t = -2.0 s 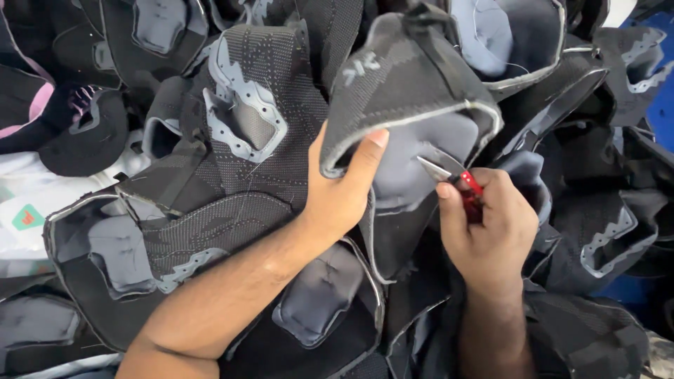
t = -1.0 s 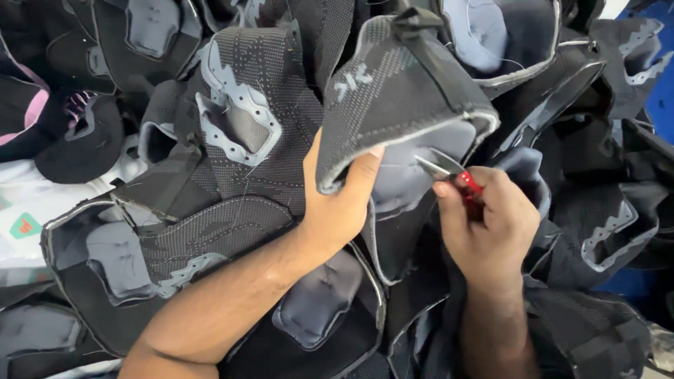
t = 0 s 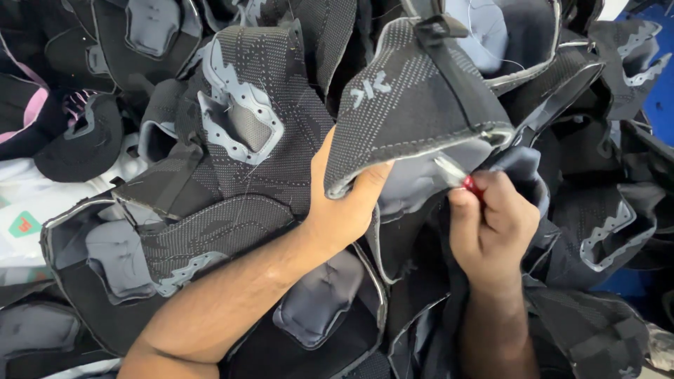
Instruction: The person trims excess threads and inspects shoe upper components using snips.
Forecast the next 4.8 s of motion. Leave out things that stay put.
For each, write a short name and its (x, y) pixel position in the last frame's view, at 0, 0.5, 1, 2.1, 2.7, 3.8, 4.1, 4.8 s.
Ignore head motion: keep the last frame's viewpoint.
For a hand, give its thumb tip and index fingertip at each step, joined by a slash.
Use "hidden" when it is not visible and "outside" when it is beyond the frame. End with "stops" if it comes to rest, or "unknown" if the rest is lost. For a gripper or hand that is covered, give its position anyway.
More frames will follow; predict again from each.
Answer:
red-handled thread snips: (463, 180) (450, 178) (454, 183) hidden (454, 209) (524, 210) (551, 200) (432, 180)
black and gray shoe upper: (416, 132) (392, 139) (413, 133) (415, 138) (406, 138) (438, 135) (301, 88) (267, 101)
left hand: (391, 159)/(387, 134) (355, 130)/(356, 109) (374, 144)/(381, 131) (381, 154)/(382, 135) (372, 159)/(377, 149) (422, 217)/(410, 205) (361, 145)/(347, 124) (345, 149)/(326, 131)
right hand: (460, 185)/(467, 193) (436, 180)/(463, 180) (433, 189)/(460, 188) (510, 196)/(489, 199) (419, 194)/(445, 192) (500, 178)/(493, 155) (560, 235)/(527, 178) (419, 193)/(436, 182)

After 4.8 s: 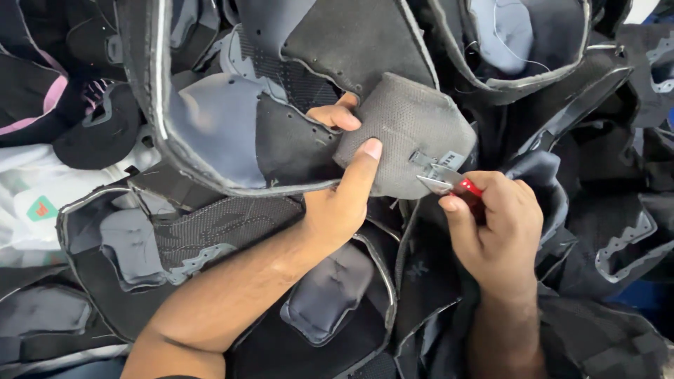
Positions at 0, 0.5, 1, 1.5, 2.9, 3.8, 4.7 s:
red-handled thread snips: (458, 184) (498, 208) (467, 188) (477, 190) (515, 190) (492, 211) (461, 197)
black and gray shoe upper: (295, 95) (326, 103) (337, 116) (340, 122) (344, 109) (397, 106) (376, 101)
left hand: (370, 148)/(352, 128) (400, 172)/(379, 125) (403, 183)/(380, 139) (409, 194)/(391, 148) (410, 184)/(391, 137) (427, 203)/(393, 96) (413, 187)/(389, 110)
right hand: (443, 197)/(462, 187) (498, 202)/(484, 206) (450, 194)/(469, 190) (460, 193)/(476, 198) (511, 196)/(501, 195) (477, 193)/(478, 200) (440, 206)/(470, 206)

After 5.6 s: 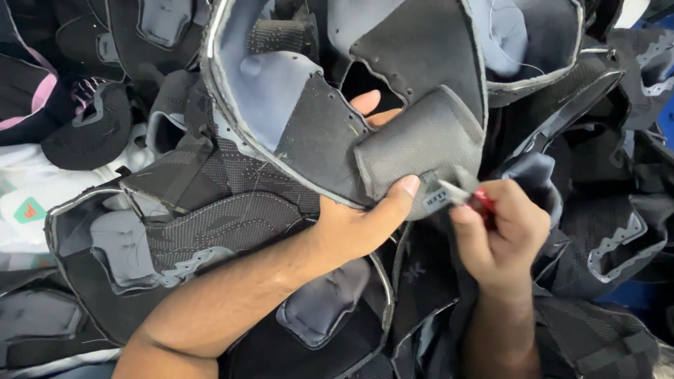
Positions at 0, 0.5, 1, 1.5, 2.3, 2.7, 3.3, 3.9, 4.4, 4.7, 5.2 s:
red-handled thread snips: (473, 197) (494, 194) (467, 193) (516, 205) (617, 213) (619, 215) (580, 201) (641, 259) (568, 227) (600, 217) (592, 219)
black and gray shoe upper: (353, 100) (339, 96) (329, 98) (418, 112) (484, 117) (489, 116) (468, 116) (580, 124) (444, 91) (493, 115) (508, 112)
left hand: (408, 183)/(371, 109) (401, 175)/(363, 100) (396, 174)/(351, 101) (451, 240)/(422, 130) (329, 118)/(370, 134) (398, 170)/(413, 129) (399, 157)/(417, 140) (433, 197)/(409, 95) (398, 140)/(422, 119) (427, 188)/(446, 169) (424, 203)/(444, 177)
right hand: (459, 201)/(477, 206) (478, 200)/(488, 206) (449, 197)/(471, 200) (487, 205)/(512, 175) (592, 199)/(547, 184) (592, 205)/(548, 193) (544, 191)/(564, 145) (554, 216)/(581, 211) (540, 206)/(515, 194) (585, 201)/(570, 139) (546, 193)/(554, 168)

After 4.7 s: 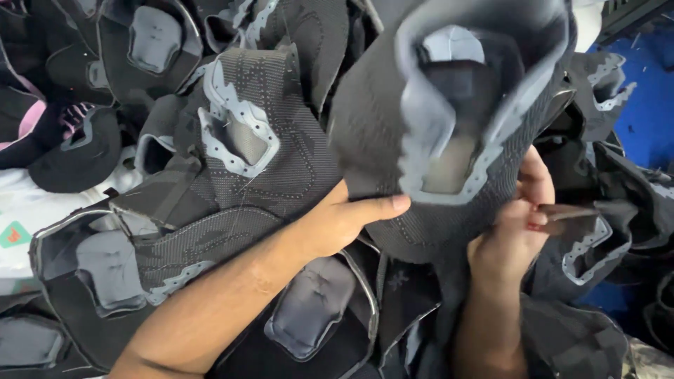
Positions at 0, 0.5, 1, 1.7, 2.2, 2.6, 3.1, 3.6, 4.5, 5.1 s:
red-handled thread snips: (551, 219) (545, 221) (534, 218) (523, 217) (484, 235) (536, 323) (457, 224) (505, 222) (471, 220) (589, 238)
black and gray shoe upper: (453, 132) (466, 129) (436, 136) (455, 149) (455, 159) (436, 168) (414, 160) (418, 156) (412, 157) (432, 138)
left hand: (399, 199)/(416, 182) (397, 214)/(415, 189) (387, 177)/(403, 151) (411, 202)/(412, 176) (382, 178)/(394, 167) (363, 167)/(386, 169) (358, 166)/(374, 173) (371, 181)/(388, 199) (370, 203)/(371, 226) (336, 166)/(354, 169)
right hand: (535, 205)/(521, 151) (504, 199)/(510, 178) (493, 193)/(502, 173) (545, 259)/(508, 191) (435, 221)/(465, 218) (537, 318)/(539, 270) (431, 220)/(453, 220) (477, 230)/(489, 212) (466, 220)/(483, 214) (576, 241)/(545, 211)

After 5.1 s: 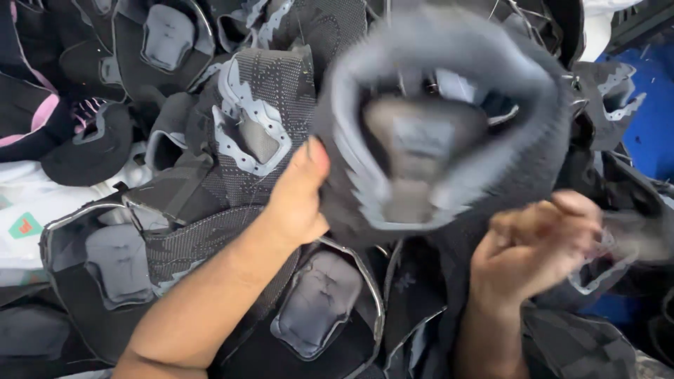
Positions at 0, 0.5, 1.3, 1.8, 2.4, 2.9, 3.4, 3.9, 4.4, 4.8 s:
red-handled thread snips: (602, 238) (575, 231) (584, 229) (574, 224) (597, 227) (605, 236) (541, 242) (483, 248) (459, 206) (451, 204)
black and gray shoe upper: (442, 137) (451, 148) hidden hidden hidden hidden hidden hidden hidden hidden
black and gray shoe upper with long white thread: (455, 49) (455, 49) (455, 49) (455, 49) (455, 49) (527, 100) (605, 288) (452, 286) (360, 260) (379, 286)
black and gray shoe upper: hidden hidden hidden hidden hidden hidden (523, 38) (435, 44) (424, 65) (424, 65)
left hand: (347, 164)/(364, 167) (370, 193)/(388, 165) (315, 137)/(343, 142) (397, 241)/(408, 218) (448, 199)/(455, 145) (466, 177)/(465, 142) outside/(532, 371) (468, 194)/(458, 150) (321, 94)/(321, 162) (363, 134)/(352, 191)
right hand: (588, 240)/(556, 211) (522, 223)/(538, 220) (609, 245)/(542, 239) (602, 228)/(545, 232) (597, 223)/(539, 228) (603, 227)/(550, 233) (612, 226)/(554, 212) (508, 275)/(466, 223) (442, 209)/(462, 194) (433, 207)/(455, 192)

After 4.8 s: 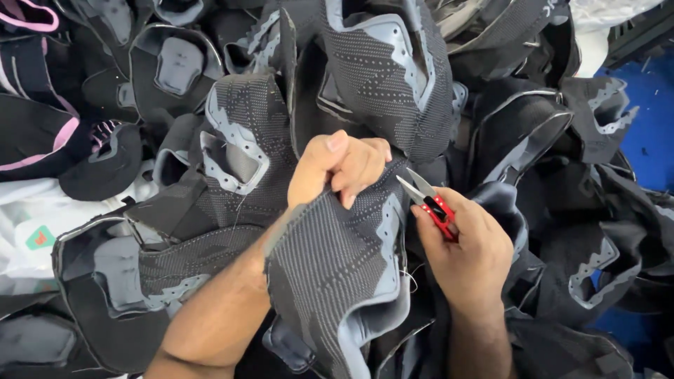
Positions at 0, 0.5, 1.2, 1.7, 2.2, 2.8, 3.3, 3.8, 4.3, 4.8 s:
red-handled thread snips: (433, 204) (566, 209) (596, 285) (473, 240) (462, 235) (528, 217) (513, 233) (611, 214) (598, 264) (513, 230)
black and gray shoe upper with long white thread: (342, 268) (429, 237) (436, 269) (418, 270) (412, 266) (418, 254) (360, 254) (443, 225) (496, 158) (458, 106)
black and gray shoe upper: (384, 74) (408, 96) (409, 117) (409, 117) (409, 117) (409, 117) (409, 117) (409, 117) (409, 117) hidden
left hand: (335, 133)/(331, 187) (502, 349)/(487, 335) outside outside outside outside (344, 126)/(354, 182) (379, 160)/(414, 187) (373, 272)/(424, 191) (400, 158)/(416, 141)
right hand: (416, 207)/(436, 192) (587, 226)/(532, 208) (599, 310)/(604, 281) (462, 250)/(478, 224) (455, 242)/(471, 219) (494, 226)/(516, 209) (479, 240)/(516, 192) (570, 214)/(538, 192) (542, 238)/(535, 235) (487, 223)/(494, 230)

